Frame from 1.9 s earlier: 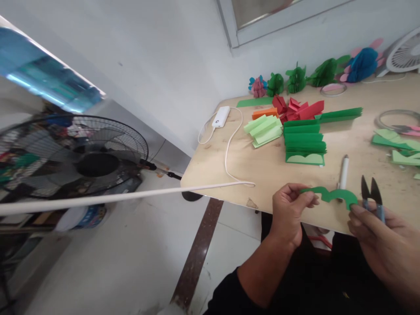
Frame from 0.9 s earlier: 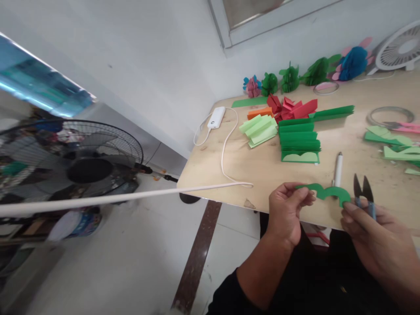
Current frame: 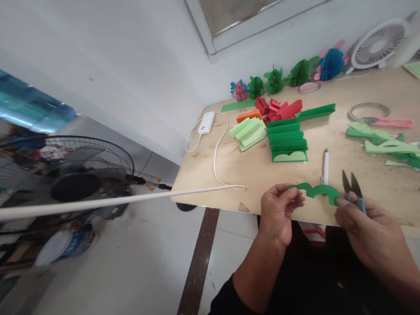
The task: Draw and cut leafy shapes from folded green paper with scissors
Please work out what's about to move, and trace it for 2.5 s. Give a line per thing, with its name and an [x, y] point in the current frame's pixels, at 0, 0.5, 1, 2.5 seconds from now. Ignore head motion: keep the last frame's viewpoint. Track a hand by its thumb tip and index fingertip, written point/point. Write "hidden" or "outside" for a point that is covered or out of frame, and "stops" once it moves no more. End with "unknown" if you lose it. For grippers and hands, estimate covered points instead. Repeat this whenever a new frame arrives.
blue-handled thread snips: [354, 192] [357, 205] [358, 208] [343, 200]
dark green wavy paper cutout: [315, 190] [315, 194] [316, 196] [312, 213]
dark green wavy paper cutout: [315, 190] [315, 194] [316, 196] [312, 213]
left hand: [301, 188]/[293, 189] [300, 191]/[291, 189] [296, 195]/[290, 191] [294, 206]/[286, 204]
right hand: [333, 201]/[347, 211] [337, 208]/[341, 210] [340, 207]/[341, 209] [328, 207]/[340, 223]

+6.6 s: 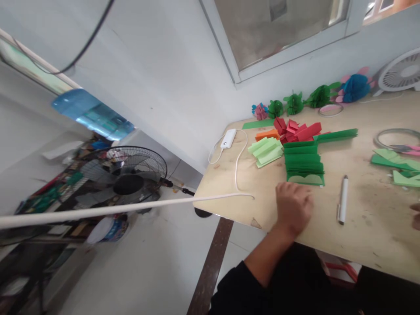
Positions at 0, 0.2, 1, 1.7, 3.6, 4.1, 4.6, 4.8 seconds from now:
blue-handled thread snips: hidden [384, 191] [373, 203] outside hidden hidden [408, 222] [406, 222]
light green scalloped paper strip: [306, 179] [305, 180] [339, 204] [419, 199] [383, 239] [371, 228] [362, 220] [360, 219]
left hand: [304, 193]/[304, 189] [292, 184]/[291, 178] [322, 215]/[323, 215] [390, 207]/[396, 195] [367, 230]/[361, 235] [291, 216]/[288, 208] [285, 205]/[283, 197] [287, 202]/[286, 198]

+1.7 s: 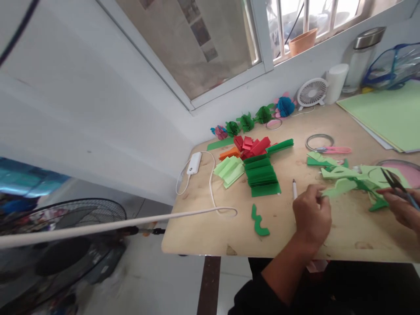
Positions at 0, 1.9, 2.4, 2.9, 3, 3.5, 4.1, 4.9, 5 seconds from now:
blue-handled thread snips: [399, 188] hidden hidden [337, 211] [335, 211] [331, 210] [337, 203] stops
dark green wavy paper cutout: [258, 222] [258, 222] [259, 221] [260, 221] [260, 220] [262, 225] [264, 218] [276, 217] [276, 217]
dark green wavy paper cutout: [258, 222] [258, 222] [258, 221] [260, 222] [260, 221] [261, 225] [263, 218] [274, 213] [274, 213]
light green scalloped paper strip: [339, 188] [323, 234] [316, 225] [310, 218] [309, 217] [306, 217] [310, 210] stops
left hand: [326, 199]/[327, 188] [310, 230]/[312, 233] [263, 229]/[259, 223] [256, 220]/[253, 212] [257, 216]/[255, 212] [256, 216]/[256, 220] [260, 207]/[259, 211] [273, 222]/[274, 223] [272, 222]/[273, 223]

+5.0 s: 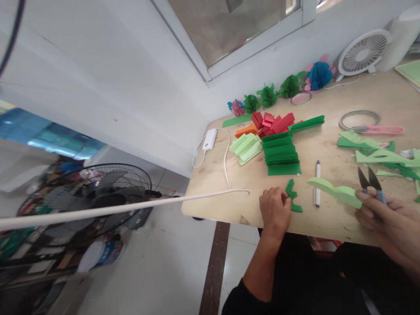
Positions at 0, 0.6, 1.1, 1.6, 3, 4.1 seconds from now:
blue-handled thread snips: [372, 189] [372, 189] [359, 199] [347, 201] [366, 199] [363, 199]
dark green wavy paper cutout: [293, 197] [295, 199] [325, 204] [325, 198] [325, 197] [329, 196]
light green scalloped paper strip: [335, 191] [335, 190] [323, 191] [311, 182] [329, 202] [331, 202]
left hand: [287, 201]/[288, 202] [293, 198]/[289, 199] [327, 197]/[314, 192] [326, 190]/[316, 189] [319, 182]/[319, 199] [330, 191]/[327, 204]
right hand: [355, 192]/[366, 204] [354, 193]/[365, 204] [342, 202]/[342, 203] [333, 206]/[332, 206] [343, 205]/[355, 212] [346, 204]/[357, 212]

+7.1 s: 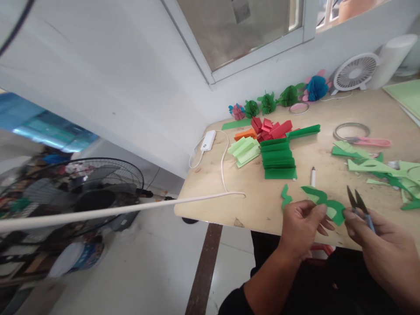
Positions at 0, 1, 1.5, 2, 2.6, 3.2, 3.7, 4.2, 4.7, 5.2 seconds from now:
dark green wavy paper cutout: [325, 201] [324, 202] [325, 202] [324, 202] [323, 201] [323, 200] [321, 196] [320, 194] stops
left hand: [332, 201]/[328, 221] [330, 201]/[329, 220] [330, 200]/[330, 221] [330, 201]/[330, 220] [329, 201]/[329, 220] [331, 201]/[328, 216] [326, 194]/[325, 211] stops
right hand: [343, 211]/[345, 225] [342, 211]/[349, 224] [345, 213]/[348, 226] [344, 212]/[350, 228] [343, 212]/[348, 226] [340, 210]/[353, 229] [337, 214]/[348, 227] [337, 216]/[341, 218] [337, 217]/[345, 229] [335, 213]/[351, 234]

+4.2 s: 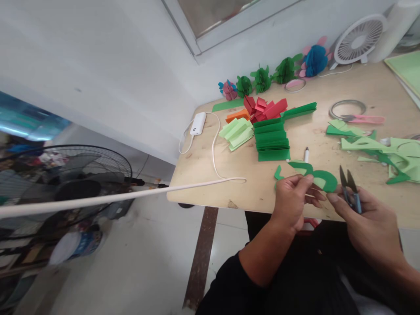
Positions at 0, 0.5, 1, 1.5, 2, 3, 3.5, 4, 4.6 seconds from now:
blue-handled thread snips: [350, 188] [349, 188] [349, 187] [349, 189] [348, 194] [329, 223] [330, 232] [333, 220] [357, 191]
dark green wavy paper cutout: [314, 173] [315, 173] [316, 171] [314, 172] [314, 174] [304, 185] [298, 191] [308, 181] [316, 178]
light green scalloped paper strip: [316, 180] [318, 180] [319, 180] [317, 180] [317, 182] [313, 197] [306, 204] [312, 187] [317, 186]
left hand: [321, 171]/[317, 187] [322, 170]/[320, 187] [323, 170]/[319, 187] [321, 171]/[317, 188] [322, 175]/[313, 188] [309, 185]/[306, 192] [299, 191]/[295, 198] [313, 185]/[310, 189] [321, 177]/[310, 189]
right hand: [328, 194]/[331, 195] [328, 194]/[334, 205] [327, 191]/[340, 209] [328, 191]/[334, 205] [328, 194]/[329, 200] [334, 220]/[320, 209] [336, 232]/[316, 214] [336, 218]/[325, 211] [340, 193]/[336, 194]

